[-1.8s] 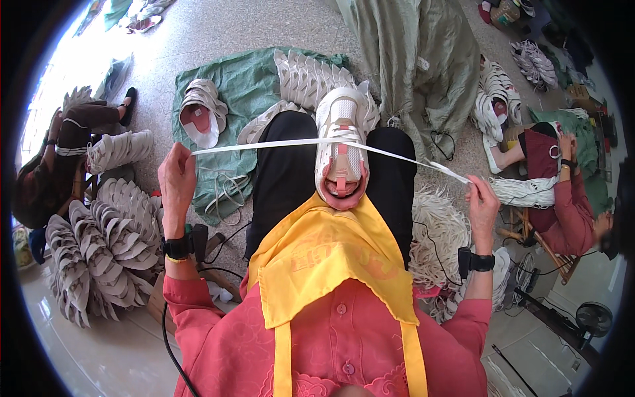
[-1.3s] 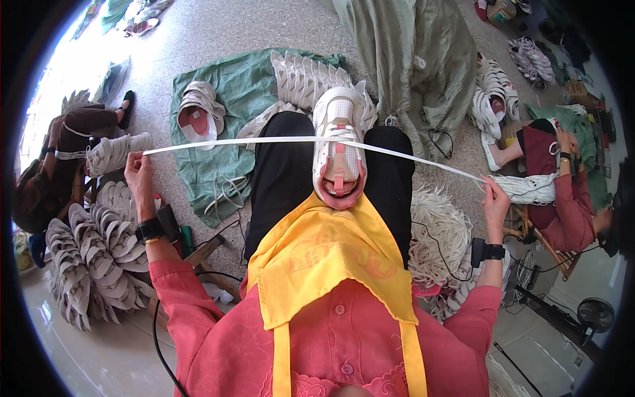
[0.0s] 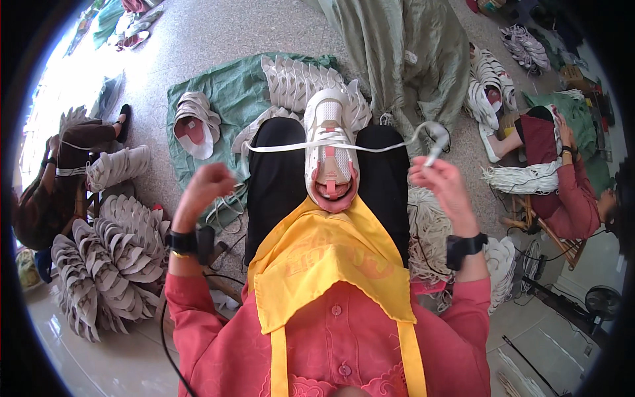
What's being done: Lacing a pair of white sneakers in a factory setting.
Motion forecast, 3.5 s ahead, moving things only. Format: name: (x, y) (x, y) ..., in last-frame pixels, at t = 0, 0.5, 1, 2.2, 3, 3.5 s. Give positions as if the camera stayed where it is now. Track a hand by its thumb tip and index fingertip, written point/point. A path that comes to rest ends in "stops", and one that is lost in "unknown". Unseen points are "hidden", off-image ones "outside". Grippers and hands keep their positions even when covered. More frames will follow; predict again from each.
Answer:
left hand: (229, 178)/(226, 181) (298, 158)/(292, 159) (303, 147)/(298, 148) (313, 147)/(306, 149) (318, 153)/(307, 148) (312, 157)/(309, 145)
right hand: (424, 166)/(416, 160) (361, 137)/(356, 133) (356, 143)/(356, 140) (352, 143)/(357, 142) (356, 151)/(356, 141) (354, 155)/(350, 147)

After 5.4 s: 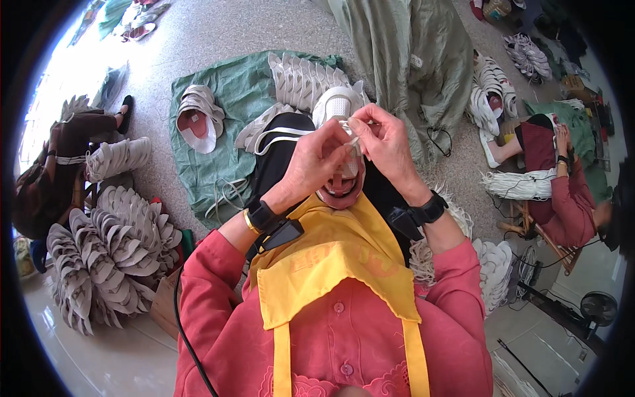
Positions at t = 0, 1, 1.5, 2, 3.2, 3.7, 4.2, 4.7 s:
white flat shoelace: (344, 131) (340, 144) (342, 143) (343, 143) (339, 144) stops
left hand: (348, 152)/(345, 146) (296, 142)/(292, 128) (324, 150)/(316, 144) (327, 149)/(318, 144) (270, 171)/(260, 171) (302, 164)/(289, 160) (306, 157)/(297, 152) (307, 158)/(295, 153)
right hand: (352, 119)/(354, 126) (407, 153)/(403, 147) (371, 154)/(374, 158) (386, 152)/(386, 145) (363, 142)/(368, 136) (360, 155)/(366, 150) (358, 161)/(364, 150) (359, 154)/(364, 150)

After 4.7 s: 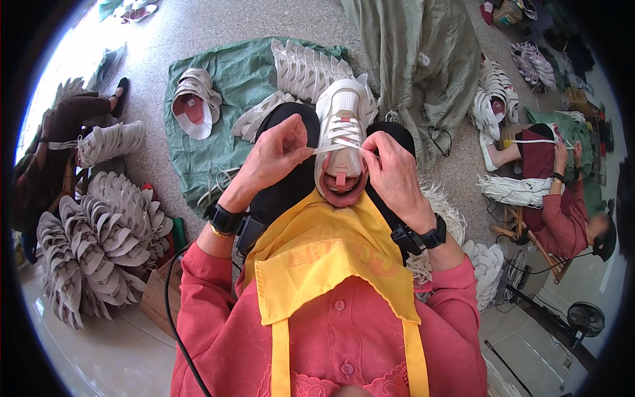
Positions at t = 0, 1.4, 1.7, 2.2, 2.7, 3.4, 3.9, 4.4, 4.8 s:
white flat shoelace: (342, 139) (344, 133) (343, 131) (345, 130) (349, 128) (348, 115) (344, 122) (337, 128) (343, 122)
left hand: (309, 151)/(297, 145) (321, 137)/(316, 133) (320, 130)/(316, 127) (323, 142)/(318, 137) (341, 133)/(334, 129) (344, 134)/(338, 123) (327, 126)/(321, 122) (325, 131)/(316, 120) (327, 125)/(319, 115)
right hand: (364, 150)/(369, 146) (392, 133)/(395, 131) (392, 132)/(396, 128) (389, 129)/(394, 126) (357, 150)/(355, 132) (356, 111)/(354, 102) (351, 82)/(352, 76) (333, 119)/(333, 121) (379, 119)/(375, 107)

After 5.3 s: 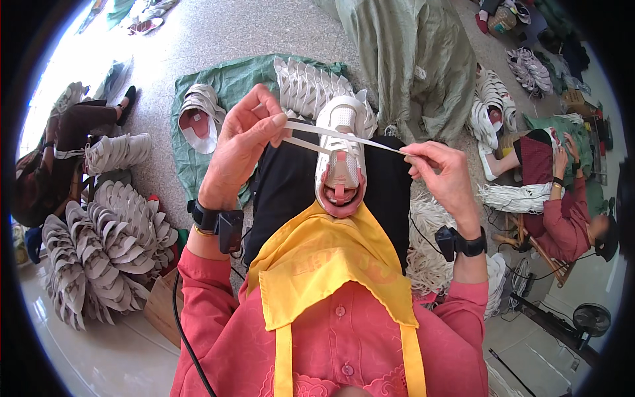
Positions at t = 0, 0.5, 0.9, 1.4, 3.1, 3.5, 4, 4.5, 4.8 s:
white flat shoelace: (335, 135) (325, 152) (342, 143) (342, 145) (342, 140) (343, 141) (343, 141) (344, 141) (345, 152)
left hand: (280, 111)/(273, 113) (264, 121)/(256, 129) (331, 166)/(336, 161) (337, 173)/(331, 172) (335, 160)/(330, 163) (334, 162)/(334, 161) (338, 156)/(330, 157) (340, 156)/(328, 155) (322, 151)/(317, 150)
right hand: (413, 157)/(406, 148) (374, 171)/(379, 165) (350, 173)/(353, 166) (351, 177)/(353, 169) (353, 186)/(355, 184) (352, 187)/(354, 185) (354, 190)/(356, 184) (359, 154)/(360, 153) (401, 159)/(403, 159)

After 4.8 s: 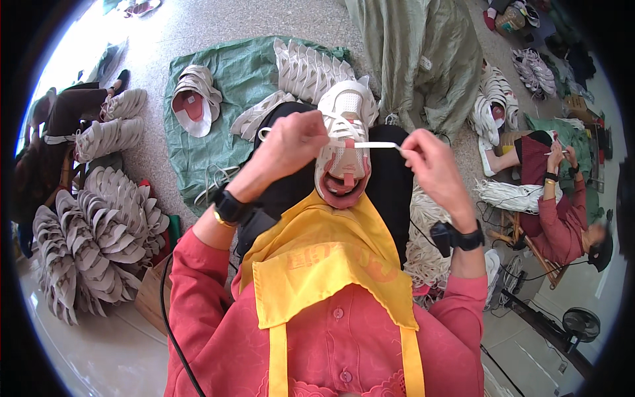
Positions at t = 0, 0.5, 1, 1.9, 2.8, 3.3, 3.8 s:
white flat shoelace: (347, 139) (349, 137) (350, 142) (356, 141) (344, 127) (337, 130) (351, 138)
left hand: (323, 137)/(319, 136) (310, 107)/(303, 114) (332, 125)/(337, 115) (338, 141)/(347, 133) (323, 143)/(335, 136) (319, 120)/(322, 113) (329, 133)/(322, 131)
right hand: (405, 150)/(407, 150) (453, 128)/(442, 123) (494, 182)/(491, 174) (371, 147)/(372, 140) (351, 136)/(347, 131) (342, 146)/(339, 135) (386, 148)/(386, 156)

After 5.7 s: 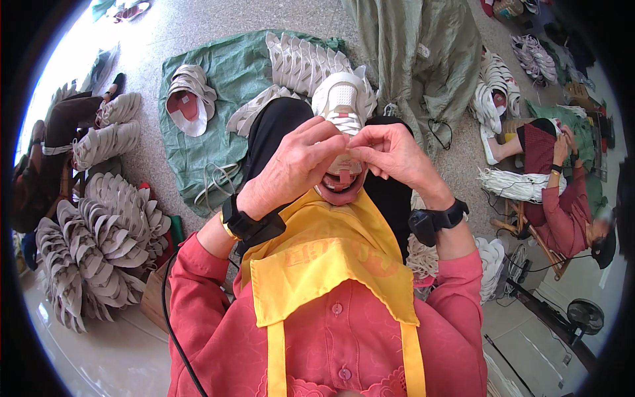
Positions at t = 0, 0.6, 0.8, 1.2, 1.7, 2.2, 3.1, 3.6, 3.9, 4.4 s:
left hand: (330, 158)/(343, 146) (327, 148)/(335, 146) (331, 156)/(337, 150) (327, 155)/(330, 152) (331, 147)/(330, 138) (333, 146)/(334, 136) (331, 141)/(328, 135) (272, 130)/(268, 131) (189, 142)/(184, 141) (221, 135)/(217, 131)
right hand: (352, 148)/(344, 148) (357, 140)/(348, 145) (353, 150)/(345, 154) (358, 152)/(357, 154) (364, 141)/(370, 140) (361, 139)/(365, 137) (352, 138)/(357, 136) (383, 142)/(386, 135) (373, 134)/(375, 127) (366, 132)/(365, 125)

